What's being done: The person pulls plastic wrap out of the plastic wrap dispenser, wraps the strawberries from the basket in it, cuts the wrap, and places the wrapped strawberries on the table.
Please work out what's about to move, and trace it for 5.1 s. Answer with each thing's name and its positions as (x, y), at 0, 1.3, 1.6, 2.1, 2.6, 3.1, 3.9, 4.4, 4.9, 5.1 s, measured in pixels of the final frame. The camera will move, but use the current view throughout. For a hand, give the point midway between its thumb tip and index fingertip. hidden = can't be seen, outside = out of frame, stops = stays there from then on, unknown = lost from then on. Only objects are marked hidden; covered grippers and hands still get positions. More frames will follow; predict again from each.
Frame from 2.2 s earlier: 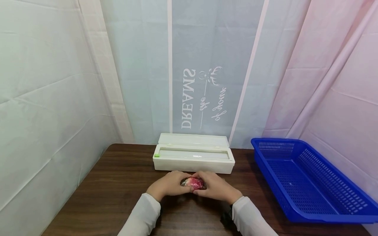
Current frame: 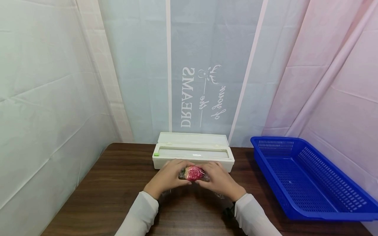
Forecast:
strawberry in clear plastic wrap: (194, 173) (194, 165) (196, 163) (197, 163) (197, 162) (199, 163) (198, 163) (196, 162) (192, 159) (193, 158)
left hand: (196, 175) (196, 168) (197, 166) (199, 165) (198, 165) (199, 165) (199, 165) (197, 165) (194, 162) (195, 161)
right hand: (198, 176) (204, 165) (204, 161) (205, 160) (203, 165) (199, 172) (192, 179) (195, 179) (206, 166) (202, 169)

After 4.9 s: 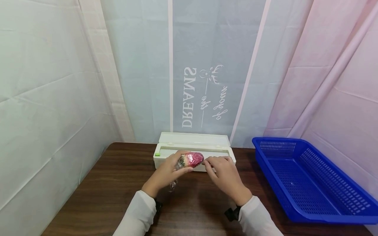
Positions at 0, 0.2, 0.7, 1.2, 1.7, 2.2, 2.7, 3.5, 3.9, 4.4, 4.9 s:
left hand: (195, 163) (196, 161) (196, 163) (198, 166) (200, 165) (197, 164) (191, 156) (191, 157) (191, 158) (195, 161) (197, 163)
right hand: (208, 166) (203, 170) (208, 159) (204, 160) (200, 165) (201, 160) stops

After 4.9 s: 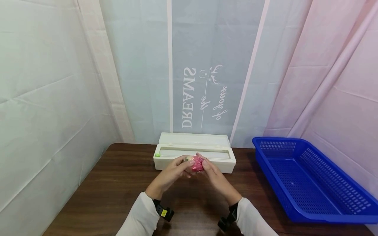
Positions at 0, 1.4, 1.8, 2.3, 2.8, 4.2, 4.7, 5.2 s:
left hand: (197, 164) (197, 160) (198, 162) (197, 163) (199, 169) (203, 168) (199, 168) (195, 171)
right hand: (202, 158) (203, 164) (200, 162) (200, 167) (207, 168) (204, 159) (203, 164) (200, 170)

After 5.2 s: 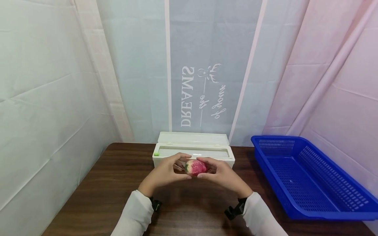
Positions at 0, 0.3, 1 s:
strawberry in clear plastic wrap: (196, 168) (193, 171) (192, 181)
left hand: (194, 170) (192, 174) (190, 183)
right hand: (199, 169) (197, 176) (196, 184)

